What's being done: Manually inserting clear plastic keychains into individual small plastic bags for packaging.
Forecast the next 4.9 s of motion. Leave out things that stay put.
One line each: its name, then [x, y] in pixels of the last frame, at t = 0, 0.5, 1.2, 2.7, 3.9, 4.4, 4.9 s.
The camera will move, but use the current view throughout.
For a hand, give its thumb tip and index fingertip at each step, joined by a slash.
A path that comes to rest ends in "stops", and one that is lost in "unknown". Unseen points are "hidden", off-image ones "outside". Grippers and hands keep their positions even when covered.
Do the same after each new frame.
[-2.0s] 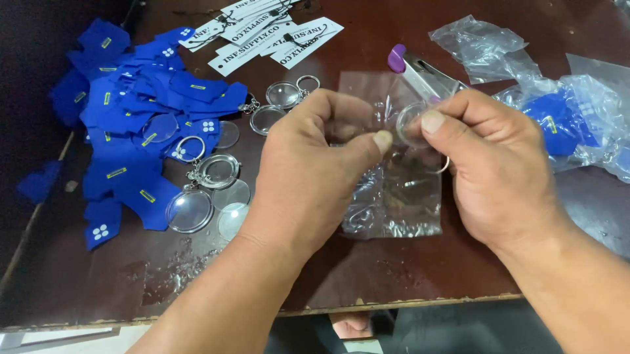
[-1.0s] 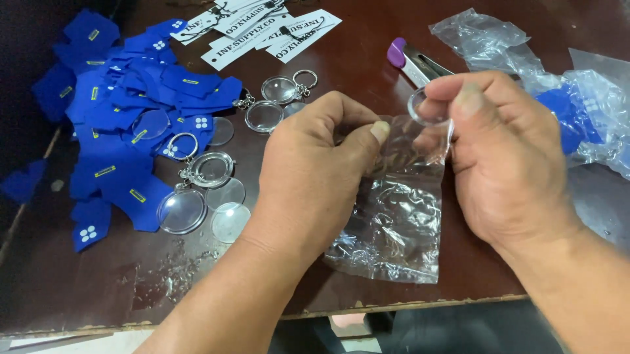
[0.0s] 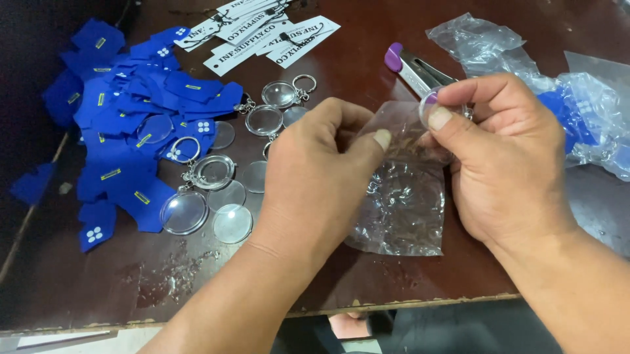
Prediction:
small clear plastic bag: [402, 182] [400, 179] [397, 180] [389, 176] [385, 184] stops
round clear plastic keychain: [440, 109] [438, 110] [479, 36] [404, 87] [414, 71] [388, 107] [399, 90]
left hand: [380, 137]/[378, 139] [374, 127]/[375, 145] [360, 129]/[362, 153] [353, 125]/[356, 142] [355, 132]/[362, 142] [357, 132]/[363, 138] [362, 133]/[364, 145]
right hand: [426, 113]/[446, 99] [426, 115]/[442, 102] [477, 43]/[493, 22] [399, 87]/[401, 66] [415, 66]/[426, 38] [389, 102]/[393, 88] [395, 82]/[399, 68]

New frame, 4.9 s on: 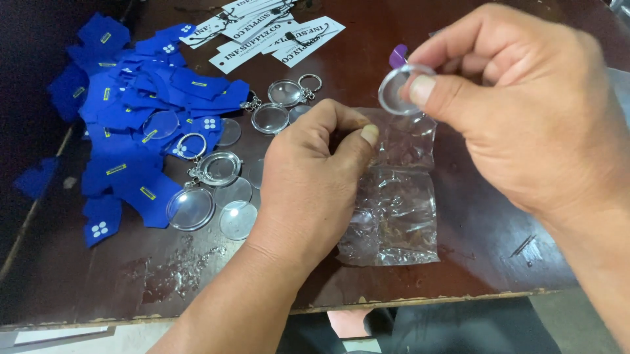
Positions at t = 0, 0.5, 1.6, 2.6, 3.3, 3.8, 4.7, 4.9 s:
small clear plastic bag: [392, 187] [393, 187] [388, 188] [389, 189] [388, 199] stops
round clear plastic keychain: [407, 90] [418, 76] [406, 99] [408, 99] [396, 140] [398, 141] [442, 110] [438, 109]
left hand: [369, 133]/[371, 144] [371, 134]/[370, 148] [369, 132]/[372, 143] [371, 133]/[376, 143] [387, 140]/[378, 151] [387, 142]/[380, 152] [378, 144]/[381, 148] [377, 143]/[381, 149]
right hand: [403, 83]/[407, 69] [414, 70]/[423, 51] [406, 93]/[407, 81] [414, 88]/[414, 72] [402, 134]/[401, 112] [401, 135]/[399, 118] [457, 100]/[453, 104] [455, 100]/[454, 101]

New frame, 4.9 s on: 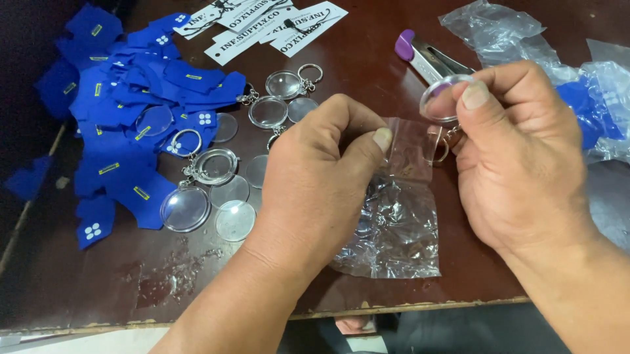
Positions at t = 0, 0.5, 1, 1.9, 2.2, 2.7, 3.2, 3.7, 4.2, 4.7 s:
small clear plastic bag: [396, 199] [400, 204] [395, 203] [396, 206] [396, 206] [397, 204] [398, 204] [395, 202] [391, 176] [395, 193]
round clear plastic keychain: [448, 99] [441, 112] [430, 117] [420, 124] [442, 104] [421, 125] [419, 123] [430, 121] [443, 127] [433, 139]
left hand: [381, 138]/[385, 144] [386, 145]/[392, 152] [380, 140]/[388, 144] [385, 139]/[390, 145] [384, 144]/[395, 151] [382, 141]/[392, 144] [383, 141]/[387, 150] [380, 136]/[389, 141] [352, 106]/[355, 115] [372, 124]/[374, 139]
right hand: [467, 89]/[466, 90] [451, 99]/[453, 98] [436, 110]/[443, 102] [423, 120]/[426, 110] [452, 102]/[455, 93] [428, 113]/[426, 107] [422, 118]/[432, 106] [438, 109]/[439, 96] [443, 113]/[427, 99] [419, 122]/[425, 126]

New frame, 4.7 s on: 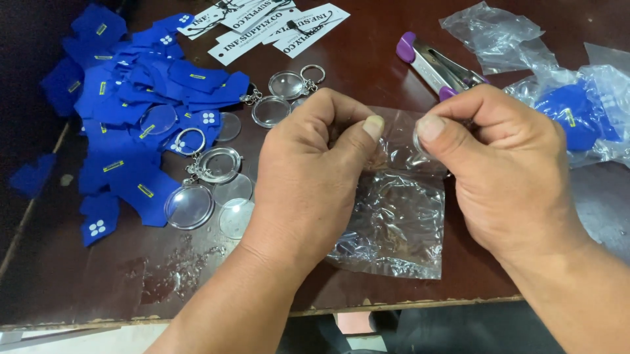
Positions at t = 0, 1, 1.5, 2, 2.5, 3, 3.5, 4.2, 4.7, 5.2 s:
small clear plastic bag: [396, 192] [405, 201] [406, 198] [398, 194] [400, 189] [394, 189] [409, 186] [393, 184] [404, 189] [403, 195]
round clear plastic keychain: [433, 139] [453, 104] [435, 90] [415, 136] [421, 135] [400, 131] [403, 126] [393, 139] [402, 142] [402, 146]
left hand: [374, 123]/[376, 138] [387, 140]/[377, 156] [383, 135]/[373, 151] [379, 133]/[377, 145] [410, 136]/[382, 134] [389, 128]/[372, 137] [379, 135]/[372, 133] [402, 139]/[386, 138] [386, 131]/[380, 147] [403, 134]/[391, 140]
right hand: [420, 122]/[426, 127] [451, 103]/[469, 85] [450, 76]/[453, 59] [418, 125]/[418, 104] [402, 140]/[400, 96] [413, 154]/[416, 108] [428, 129]/[428, 100] [421, 128]/[419, 128] [435, 124]/[424, 126] [427, 126]/[423, 113]

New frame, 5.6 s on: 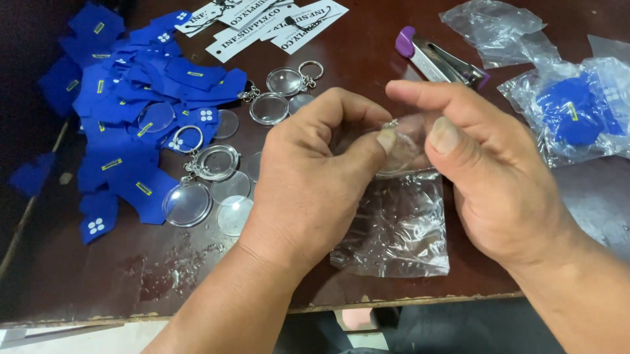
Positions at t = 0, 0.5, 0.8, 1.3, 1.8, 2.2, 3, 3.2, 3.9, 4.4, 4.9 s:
round clear plastic keychain: [392, 150] [382, 143] [388, 151] [386, 148] [389, 152] [390, 152] [386, 150] [387, 153] [393, 159] [390, 160] [406, 145]
left hand: [385, 138]/[387, 133] [371, 121]/[370, 116] [377, 130]/[377, 123] [393, 137]/[383, 116] [383, 135]/[377, 116] [384, 140]/[383, 112] [377, 138]/[380, 127] [377, 138]/[383, 131] [384, 141]/[392, 125] [385, 138]/[378, 110] [404, 150]/[382, 95]
right hand: [436, 132]/[394, 90] [439, 117]/[402, 90] [426, 138]/[382, 91] [441, 154]/[394, 82] [422, 166]/[413, 99] [400, 184]/[405, 92] [412, 134]/[406, 121] [438, 111]/[395, 136] [430, 135]/[397, 99] [409, 153]/[406, 126] [437, 126]/[451, 106]

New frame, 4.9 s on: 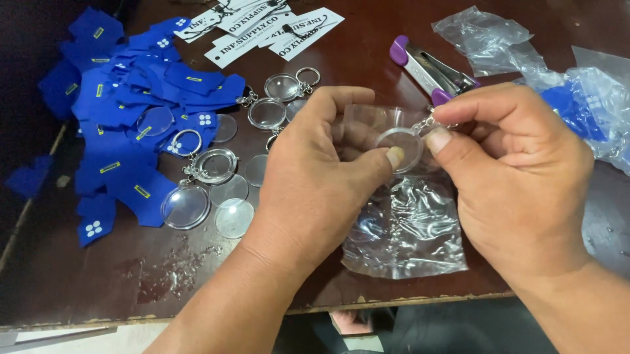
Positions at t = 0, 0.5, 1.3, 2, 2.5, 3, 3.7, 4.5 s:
small clear plastic bag: [400, 192] [390, 210] [398, 197] [396, 165] [396, 133] [411, 154] [397, 133] [377, 141]
round clear plastic keychain: [400, 149] [403, 169] [403, 156] [419, 138] [386, 189] [418, 190] [380, 187] [384, 192]
left hand: [398, 154]/[376, 101] [376, 144]/[377, 146] [375, 129]/[373, 138] [390, 119]/[362, 106] [389, 122]/[365, 92] [412, 137]/[378, 121] [371, 113]/[376, 138] [359, 109]/[360, 140]
right hand: [429, 131]/[442, 112] [425, 138]/[419, 135] [450, 111]/[431, 80] [436, 99]/[438, 113] [443, 58]/[437, 67] [437, 78]/[436, 97] [400, 146]/[391, 145] [398, 145]/[394, 162]

